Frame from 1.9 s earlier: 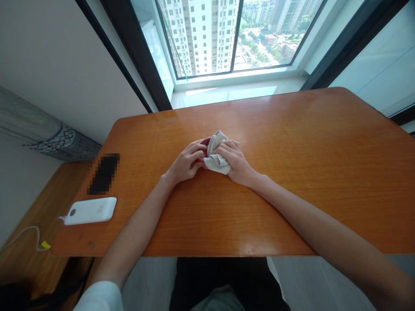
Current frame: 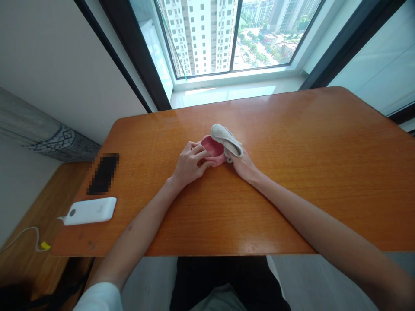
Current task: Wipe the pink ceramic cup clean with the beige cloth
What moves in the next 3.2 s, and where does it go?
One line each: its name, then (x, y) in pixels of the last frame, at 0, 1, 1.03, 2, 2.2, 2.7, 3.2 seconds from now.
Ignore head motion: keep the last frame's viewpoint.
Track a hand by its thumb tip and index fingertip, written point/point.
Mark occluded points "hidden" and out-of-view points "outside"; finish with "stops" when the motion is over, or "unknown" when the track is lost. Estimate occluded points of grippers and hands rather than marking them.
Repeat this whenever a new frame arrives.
left hand: (215, 161)/(210, 161) (217, 168)/(207, 135) (217, 169)/(207, 135) (220, 167)/(206, 133) stops

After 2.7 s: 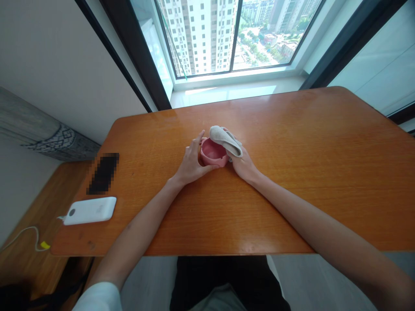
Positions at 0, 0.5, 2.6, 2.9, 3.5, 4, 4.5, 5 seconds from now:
pink ceramic cup: (213, 152) (213, 153) hidden (213, 146) (211, 144) (205, 138) stops
beige cloth: (226, 142) (225, 141) (209, 149) (236, 133) (245, 135) (224, 188) (223, 188) (230, 190)
left hand: (220, 168)/(205, 132) (221, 167)/(207, 133) (193, 142)/(202, 141) (202, 144)/(202, 152) (212, 153)/(213, 154) (201, 170)/(207, 166) (223, 218)/(223, 216) (184, 206)/(186, 208)
right hand: (226, 146)/(219, 130) (226, 146)/(218, 130) (214, 162)/(206, 144) (239, 138)/(237, 120) (253, 129)/(244, 131) (231, 206)/(211, 178) (236, 200)/(231, 199) (271, 199)/(271, 187)

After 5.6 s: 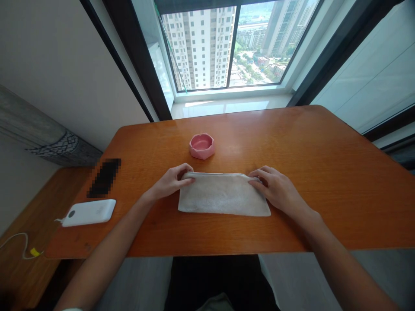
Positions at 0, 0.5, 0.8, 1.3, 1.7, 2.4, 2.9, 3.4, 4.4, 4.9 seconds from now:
beige cloth: (223, 194) (213, 194) (217, 194) (214, 194) (213, 197) (209, 180) (215, 186) (216, 187) (209, 184) (209, 184)
left hand: (196, 179)/(193, 177) (181, 178)/(176, 176) (182, 191)/(186, 189) (207, 214)/(208, 211) (203, 211)/(208, 210) (188, 174)/(186, 165) (197, 202)/(200, 198) (201, 193)/(200, 184) (219, 195)/(206, 172) (189, 139)/(193, 134)
right hand: (251, 179)/(249, 180) (246, 179)/(246, 180) (248, 182)/(241, 173) (229, 183)/(219, 177) (215, 180)/(206, 170) (222, 177)/(215, 159) (228, 209)/(226, 202) (221, 169)/(224, 171) (210, 169)/(215, 147) (207, 150)/(216, 128)

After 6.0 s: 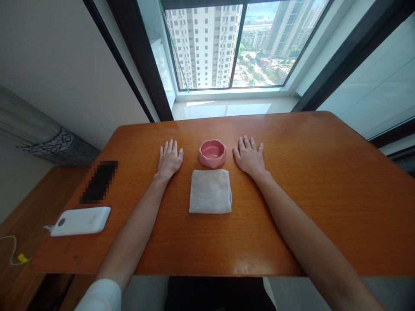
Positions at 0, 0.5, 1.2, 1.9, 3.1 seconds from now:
pink ceramic cup: (212, 153) (212, 153) (212, 153) (237, 141) (305, 140)
beige cloth: (211, 191) (211, 191) (211, 191) (211, 191) (335, 177)

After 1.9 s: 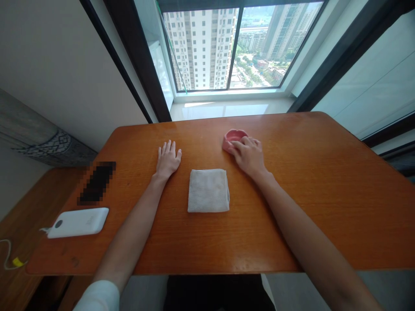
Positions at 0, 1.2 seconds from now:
pink ceramic cup: (235, 142) (301, 140)
beige cloth: (209, 190) (330, 176)
right hand: (232, 147)/(231, 145) (301, 170)/(309, 156)

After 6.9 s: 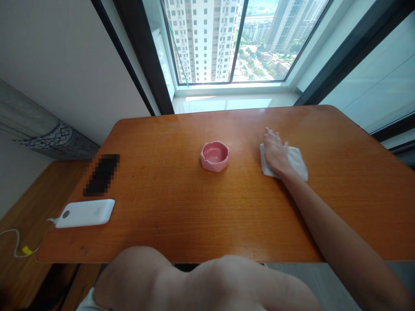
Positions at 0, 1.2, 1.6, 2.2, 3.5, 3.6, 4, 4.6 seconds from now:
beige cloth: (285, 162) (241, 165) (241, 165) (241, 165) (242, 153) (255, 150) (207, 153) (210, 149)
right hand: (268, 138)/(266, 130) (259, 139)/(262, 132) (262, 138)/(261, 132) (235, 155)/(234, 145) (245, 161)/(243, 166) (257, 146)/(262, 159) (216, 169)/(209, 155) (208, 163)/(204, 147)

